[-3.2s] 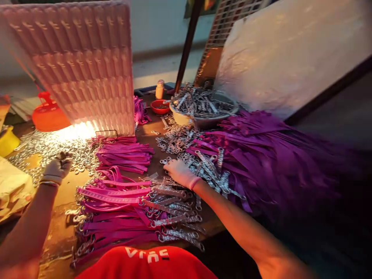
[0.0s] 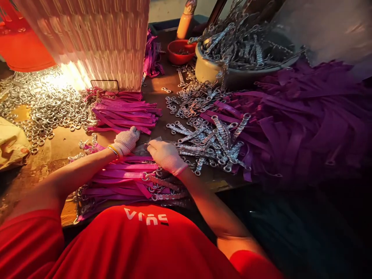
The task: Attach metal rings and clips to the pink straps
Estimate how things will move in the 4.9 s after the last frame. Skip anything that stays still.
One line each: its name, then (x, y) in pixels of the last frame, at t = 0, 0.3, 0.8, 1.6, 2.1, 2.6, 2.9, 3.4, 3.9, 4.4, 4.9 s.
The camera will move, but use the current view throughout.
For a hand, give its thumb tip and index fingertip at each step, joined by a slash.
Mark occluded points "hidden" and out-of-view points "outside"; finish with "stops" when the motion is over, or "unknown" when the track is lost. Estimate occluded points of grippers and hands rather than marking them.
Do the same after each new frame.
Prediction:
handful of metal rings: hidden (129, 143) (128, 150) (127, 164) (126, 169) (128, 177) (124, 176) (125, 174) (126, 151) (116, 153) (117, 172)
silver metal clip: (150, 146) (148, 148) (141, 156) (151, 168) hidden hidden hidden hidden hidden hidden hidden
silver metal clip: hidden hidden hidden hidden (171, 127) (141, 168) (138, 164) (139, 160) (149, 131) (137, 146) (133, 163)
pink strap: (116, 133) (115, 143) (115, 152) (114, 153) (108, 155) hidden hidden hidden hidden hidden hidden
pink strap: hidden hidden hidden hidden hidden hidden hidden hidden (122, 129) (105, 139) (106, 148)
left hand: (136, 140)/(138, 136) (135, 139)/(135, 145) (137, 167)/(134, 170) (136, 161)/(138, 162) (134, 159)/(139, 157) (135, 163)/(137, 168) (133, 160)/(134, 166) (136, 163)/(132, 169) (124, 133)/(135, 137) (124, 141)/(128, 141) (126, 160)/(131, 156)
right hand: (150, 147)/(149, 148) (147, 147)/(141, 141) (141, 159)/(141, 155) (145, 169)/(152, 168) (171, 127)/(169, 127) (143, 164)/(133, 157) (133, 166)/(134, 156) (138, 165)/(143, 170) (148, 128)/(149, 132) (138, 147)/(137, 147) (134, 168)/(128, 162)

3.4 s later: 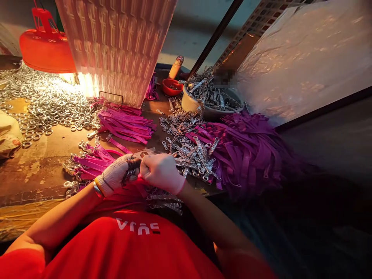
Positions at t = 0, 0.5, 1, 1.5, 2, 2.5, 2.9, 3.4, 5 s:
handful of metal rings: (131, 170) (131, 153) (123, 152) (124, 168) (125, 171) hidden hidden hidden hidden
silver metal clip: (143, 160) (149, 140) (141, 150) (139, 161) (141, 161) (140, 161) (140, 168) (152, 180) hidden
pink strap: hidden (126, 135) (115, 138) (117, 145) (120, 146) (120, 148) (122, 149) (116, 171) hidden
left hand: (143, 160)/(138, 166) (131, 137)/(140, 141) (132, 142)/(135, 143) (135, 157)/(136, 156) (137, 159)/(134, 166) (137, 167)/(133, 172) (138, 167)/(133, 174) (89, 149)/(92, 137) (136, 161)/(134, 169)
right hand: (142, 164)/(145, 169) (149, 137)/(148, 141) (142, 150)/(140, 151) (140, 165)/(135, 160) (141, 164)/(138, 161) (140, 162)/(140, 158) (138, 170)/(139, 167) (149, 167)/(155, 169) (137, 163)/(128, 158)

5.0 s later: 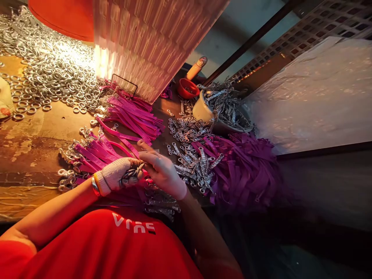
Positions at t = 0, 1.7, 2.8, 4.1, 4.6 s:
handful of metal rings: (131, 175) hidden hidden (129, 168) (135, 172)
silver metal clip: (144, 165) (175, 156) (143, 161) hidden hidden
silver metal clip: hidden hidden hidden (170, 174) (148, 166)
pink strap: hidden (125, 125) (122, 145) (119, 150) hidden
left hand: (144, 162)/(141, 171) (142, 141)/(142, 141) (138, 168)/(138, 170) (140, 159)/(144, 155) (146, 164)/(147, 158)
right hand: (146, 164)/(137, 157) (177, 155)/(169, 156) (146, 163)/(142, 157) (169, 162)/(166, 160) (146, 172)/(144, 159)

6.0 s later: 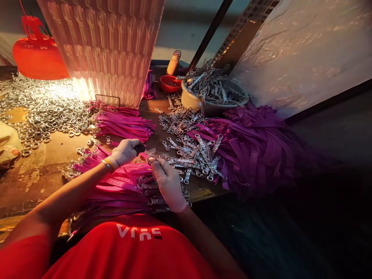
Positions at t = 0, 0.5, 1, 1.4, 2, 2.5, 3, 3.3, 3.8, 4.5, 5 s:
handful of metal rings: hidden hidden hidden hidden hidden hidden (118, 170) (117, 171) (117, 180) (118, 176) (131, 159)
silver metal clip: (154, 161) (151, 154) (144, 161) (149, 152) (134, 162) (138, 165) (149, 171) hidden hidden hidden hidden
silver metal clip: hidden hidden hidden hidden hidden hidden hidden (199, 135) (174, 135) (129, 166) (143, 158)
pink strap: (131, 149) (119, 158) hidden hidden hidden hidden hidden hidden hidden hidden hidden
pink strap: hidden hidden (125, 134) (117, 134) (111, 152) (111, 156) (118, 159) hidden hidden hidden hidden
left hand: (144, 150)/(143, 153) (121, 160)/(123, 161) (147, 146)/(144, 142) (139, 148)/(138, 149) (132, 171)/(128, 175) (134, 168)/(130, 175) (127, 163)/(131, 157) (127, 162)/(129, 161) (130, 165)/(130, 172) (128, 164)/(124, 178) (140, 153)/(137, 159)
right hand: (152, 162)/(148, 168) (153, 152)/(149, 156) (145, 162)/(141, 165) (151, 152)/(145, 149) (136, 162)/(134, 161) (137, 170)/(137, 166) (144, 162)/(150, 162) (199, 138)/(203, 136) (174, 137)/(171, 135) (129, 167)/(124, 163) (140, 160)/(140, 163)

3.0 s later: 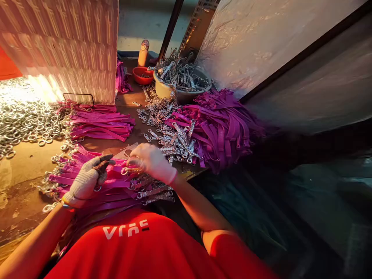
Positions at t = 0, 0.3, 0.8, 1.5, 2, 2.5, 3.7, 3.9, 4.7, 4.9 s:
handful of metal rings: (101, 175) (100, 176) (100, 186) (100, 181) (113, 161) hidden (99, 179) (101, 178) (107, 175) (108, 174)
silver metal clip: hidden (175, 125) (153, 128) (111, 168) (124, 157) (133, 152) (116, 167) (116, 164) (121, 167) hidden
pink strap: hidden hidden hidden hidden hidden (98, 137) (85, 162) (88, 164) stops
left hand: (109, 165)/(113, 159) (109, 165)/(110, 163) (112, 167)/(113, 174) (109, 167)/(108, 181) (120, 152)/(118, 159) (121, 148)/(121, 149) (108, 166)/(104, 178) (115, 172)/(111, 179) (116, 164)/(117, 168) (114, 162)/(115, 157)
right hand: (127, 161)/(133, 160) (175, 128)/(178, 125) (152, 131)/(150, 129) (111, 169)/(105, 166) (122, 160)/(122, 162) (132, 151)/(128, 150) (115, 168)/(115, 165) (116, 165)/(115, 163) (118, 167)/(123, 163) (144, 141)/(144, 140)

